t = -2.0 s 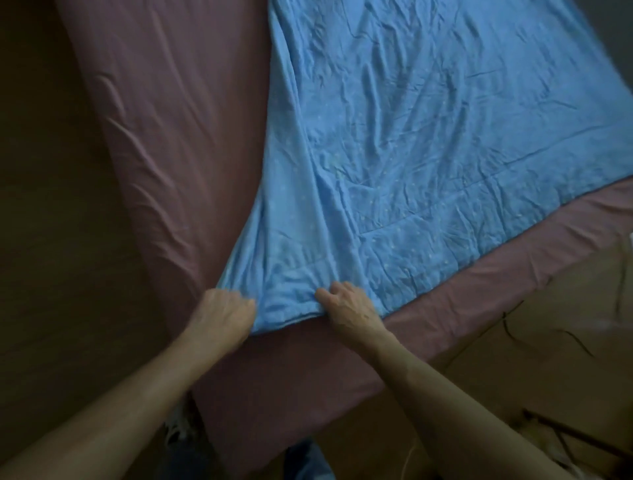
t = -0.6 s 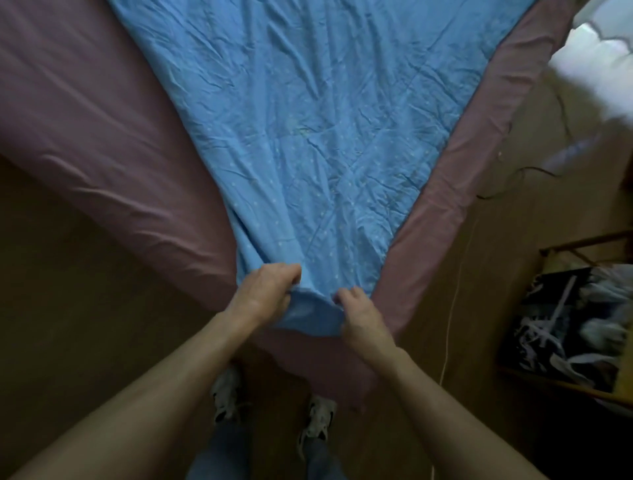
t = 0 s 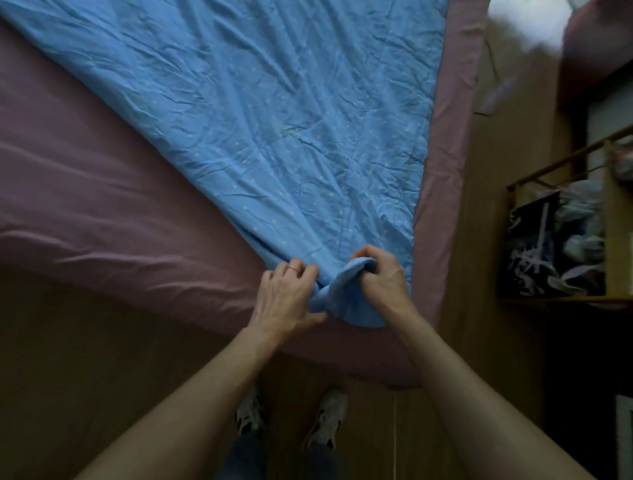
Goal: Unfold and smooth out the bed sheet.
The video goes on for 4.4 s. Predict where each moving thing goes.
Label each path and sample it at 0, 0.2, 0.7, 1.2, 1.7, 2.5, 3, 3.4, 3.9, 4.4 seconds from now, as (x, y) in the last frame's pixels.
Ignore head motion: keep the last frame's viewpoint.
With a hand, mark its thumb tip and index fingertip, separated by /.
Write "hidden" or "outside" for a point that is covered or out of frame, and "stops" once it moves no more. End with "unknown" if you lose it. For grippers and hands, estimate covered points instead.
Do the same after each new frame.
blue dotted bed sheet: (277, 99) (277, 106) (296, 123) (288, 141) (269, 160) (252, 152) (243, 159) (207, 164) (181, 140) (128, 117)
left hand: (329, 316)/(309, 287) (329, 291)/(328, 284) (338, 318)/(333, 298) (282, 377)/(283, 370) (285, 333)/(286, 318) (153, 235)/(154, 242) (196, 253)/(200, 250) (117, 344)/(111, 344) (121, 277)/(122, 260) (43, 212)/(48, 206)
right hand: (361, 273)/(348, 268) (387, 271)/(379, 250) (365, 296)/(362, 294) (340, 394)/(340, 378) (275, 340)/(283, 309) (257, 301)/(256, 301) (227, 304)/(227, 305) (196, 352)/(196, 350) (136, 276)/(142, 259) (80, 252)/(90, 215)

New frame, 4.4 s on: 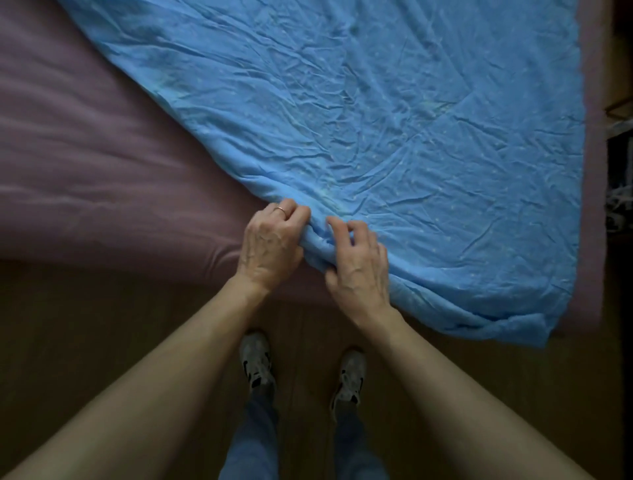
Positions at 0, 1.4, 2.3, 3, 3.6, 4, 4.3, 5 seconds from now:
blue dotted bed sheet: (381, 124) (339, 110) (349, 92) (335, 82) (330, 89) (328, 92) (334, 89) (339, 68)
left hand: (295, 232)/(299, 226) (209, 255)/(228, 236) (231, 235)/(232, 221) (224, 225)/(230, 214) (216, 263)/(237, 232) (228, 252)/(235, 239) (245, 210)/(241, 207) (245, 190)/(245, 188)
right hand: (335, 265)/(333, 228) (265, 250)/(274, 230) (268, 243)/(275, 220) (215, 264)/(247, 222) (263, 236)/(265, 216) (253, 234)/(259, 222) (235, 277)/(247, 229) (272, 216)/(276, 224)

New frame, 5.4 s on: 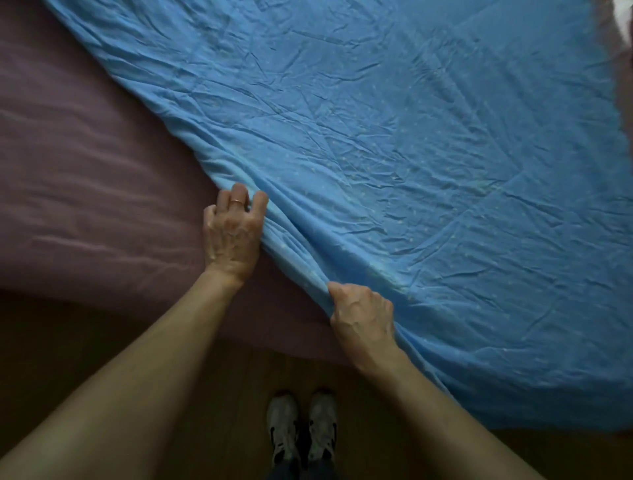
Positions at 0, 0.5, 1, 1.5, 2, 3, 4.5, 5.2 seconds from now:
blue dotted bed sheet: (405, 163) (325, 173) (290, 150) (298, 149) (248, 164) (197, 135) (86, 113) (79, 105)
left hand: (246, 212)/(254, 207) (189, 347)/(200, 328) (154, 244)/(163, 240) (131, 222)/(144, 215) (95, 297)/(113, 279) (6, 308)/(8, 295) outside outside
right hand: (338, 290)/(329, 286) (303, 362)/(296, 359) (220, 275)/(222, 267) (254, 262)/(254, 258) (202, 320)/(211, 296) (100, 298)/(104, 290) outside outside

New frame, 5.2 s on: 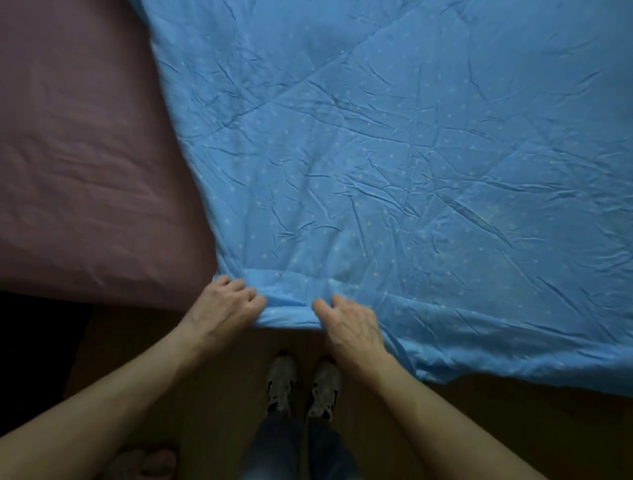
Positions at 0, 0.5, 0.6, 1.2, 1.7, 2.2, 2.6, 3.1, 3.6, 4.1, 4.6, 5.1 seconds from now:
blue dotted bed sheet: (420, 168) (372, 150) (363, 144) (340, 146) (317, 141) (296, 132) (267, 129) (255, 120) (246, 125) (235, 132) (281, 101) (260, 103)
left hand: (247, 309)/(248, 312) (223, 275)/(229, 255) (202, 261)/(210, 242) (169, 296)/(176, 292) (206, 236)/(208, 220) (137, 234)/(154, 218) (96, 257)/(111, 253) (91, 196)/(112, 180) (81, 272)/(100, 252) (108, 185)/(104, 165) (156, 149)/(174, 151) (122, 150)/(126, 158)
right hand: (333, 324)/(325, 317) (257, 274)/(258, 271) (258, 270)/(260, 268) (238, 309)/(237, 299) (212, 236)/(218, 225) (215, 257)/(210, 250) (174, 284)/(171, 274) (204, 265)/(204, 261) (164, 296)/(184, 268) (75, 217)/(98, 195) (186, 172)/(185, 163) (143, 181)/(149, 185)

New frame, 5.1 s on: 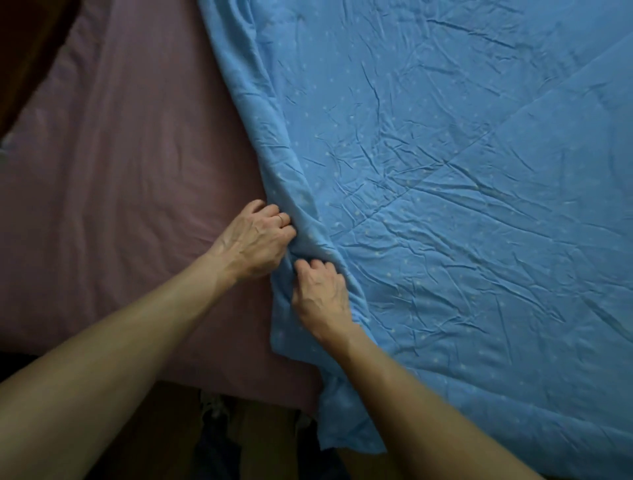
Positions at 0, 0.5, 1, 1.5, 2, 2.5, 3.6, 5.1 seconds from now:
blue dotted bed sheet: (465, 218) (376, 201) (366, 214) (410, 206) (418, 200) (346, 190) (310, 222) (182, 95)
left hand: (285, 243)/(280, 247) (172, 238)/(184, 231) (190, 259)/(183, 239) (211, 221)/(234, 203) (255, 222)/(263, 221) (109, 239)/(124, 231) (140, 377)/(147, 354) (38, 224)/(3, 201)
right hand: (301, 275)/(300, 276) (228, 293)/(234, 298) (171, 306)/(204, 268) (345, 268)/(356, 254) (275, 262)/(281, 263) (158, 285)/(159, 291) (211, 365)/(207, 349) (72, 182)/(43, 168)

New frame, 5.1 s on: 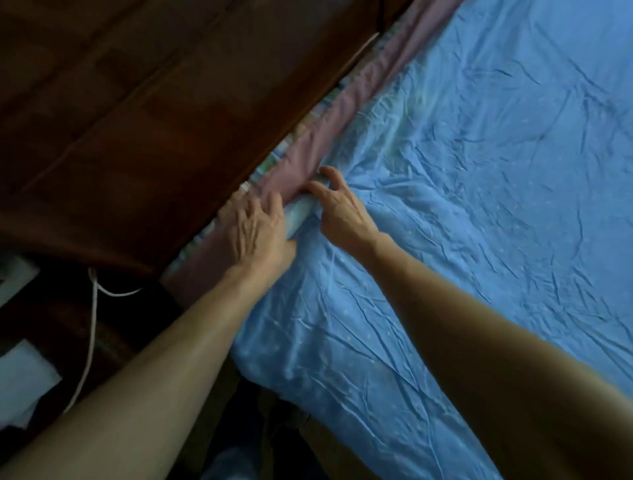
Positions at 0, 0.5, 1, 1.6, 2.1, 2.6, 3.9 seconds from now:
blue dotted bed sheet: (494, 208) (466, 171) (421, 158) (420, 163) (410, 168) (418, 178) (514, 104)
left hand: (289, 238)/(272, 207) (274, 227)/(286, 214) (257, 219)/(241, 224) (240, 286)/(238, 280) (225, 254)/(203, 220) (193, 257)/(190, 241) (346, 81)/(347, 76)
right hand: (329, 213)/(305, 187) (322, 194)/(301, 188) (286, 162)/(276, 161) (281, 178)/(266, 171) (293, 189)/(253, 165) (265, 174)/(257, 174) (389, 71)/(374, 61)

